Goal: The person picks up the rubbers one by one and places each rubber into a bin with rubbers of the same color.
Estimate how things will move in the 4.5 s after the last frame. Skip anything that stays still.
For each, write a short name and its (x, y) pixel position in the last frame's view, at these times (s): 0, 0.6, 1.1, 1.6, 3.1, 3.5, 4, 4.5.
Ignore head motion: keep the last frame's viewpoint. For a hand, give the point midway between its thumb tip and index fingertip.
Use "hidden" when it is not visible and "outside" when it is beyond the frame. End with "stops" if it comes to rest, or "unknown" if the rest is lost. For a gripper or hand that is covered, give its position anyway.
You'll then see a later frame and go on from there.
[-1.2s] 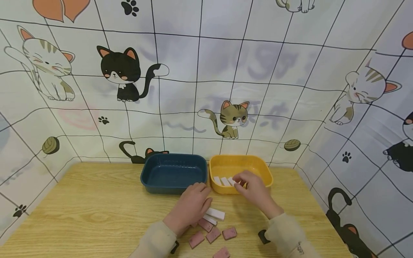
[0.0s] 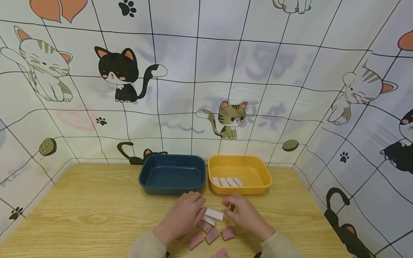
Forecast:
white rubber: (214, 214) (214, 214) (215, 214) (215, 215) (234, 185) (239, 177) (242, 173) (243, 173)
left hand: (208, 208) (209, 214) (209, 217) (209, 218) (215, 212) (218, 210) (219, 207) (220, 206)
right hand: (226, 209) (223, 215) (222, 218) (222, 220) (242, 192) (247, 184) (250, 180) (251, 179)

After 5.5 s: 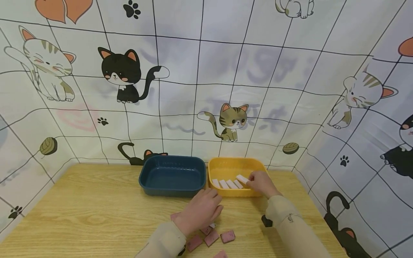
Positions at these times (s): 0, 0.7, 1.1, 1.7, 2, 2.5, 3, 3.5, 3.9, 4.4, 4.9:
white rubber: (212, 226) (212, 226) (212, 226) (212, 226) (212, 226) (212, 226) (212, 226) (208, 222) (209, 222) (210, 221) (220, 218)
left hand: (222, 206) (221, 204) (217, 201) (209, 202) (206, 203) (204, 206) (201, 210) (201, 213) (202, 214) (203, 213) (205, 213)
right hand: (251, 184) (251, 183) (248, 179) (242, 186) (239, 194) (227, 208) (218, 220) (215, 225) (215, 226) (217, 228) (225, 223)

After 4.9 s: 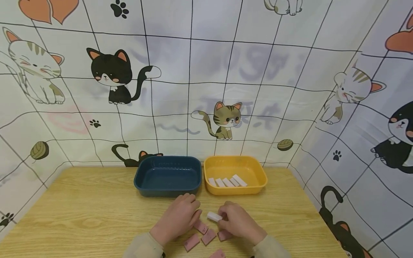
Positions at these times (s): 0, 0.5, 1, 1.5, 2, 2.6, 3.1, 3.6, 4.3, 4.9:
white rubber: (215, 217) (223, 208) (233, 195) (242, 184) (246, 178) (245, 177) (245, 178) (247, 182) stops
left hand: (201, 212) (204, 211) (208, 209) (210, 208) (213, 208) (213, 209) (213, 210) (208, 208) (202, 208) (197, 209)
right hand: (221, 222) (228, 214) (239, 201) (248, 190) (252, 184) (254, 183) (253, 182) (251, 178) (241, 177) (232, 186)

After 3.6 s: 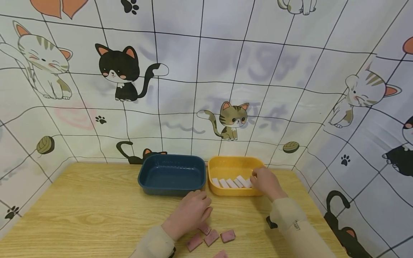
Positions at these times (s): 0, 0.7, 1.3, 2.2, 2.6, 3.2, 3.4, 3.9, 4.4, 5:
pink rubber: hidden hidden hidden hidden hidden hidden hidden (179, 216) (180, 215) (185, 209)
left hand: (212, 209) (206, 208) (201, 209) (193, 211) (191, 214) (187, 218) (185, 218) (181, 217) (181, 218) (185, 212)
right hand: (256, 180) (246, 178) (237, 188) (218, 208) (213, 215) (207, 223) (207, 224) (206, 228) (204, 230) (204, 225)

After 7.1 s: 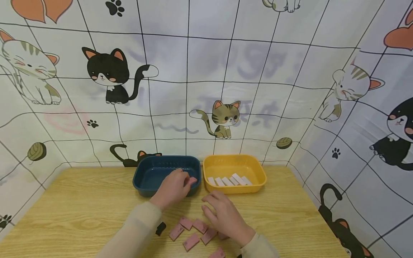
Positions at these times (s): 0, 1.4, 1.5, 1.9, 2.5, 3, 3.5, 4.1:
left hand: (193, 185) (192, 183) (192, 183) (194, 183) (189, 184) (185, 196) (182, 210) (183, 217)

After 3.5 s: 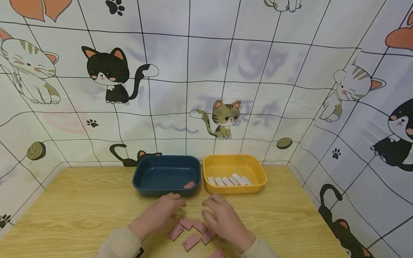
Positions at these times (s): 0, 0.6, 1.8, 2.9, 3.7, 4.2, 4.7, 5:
pink rubber: (186, 224) (186, 224) (186, 224) (187, 208) (185, 190) (183, 182) stops
left hand: (182, 210) (183, 217) (185, 220) (184, 210) (182, 194) (181, 186) stops
right hand: (205, 209) (201, 213) (195, 219) (195, 218) (195, 206) (193, 202) stops

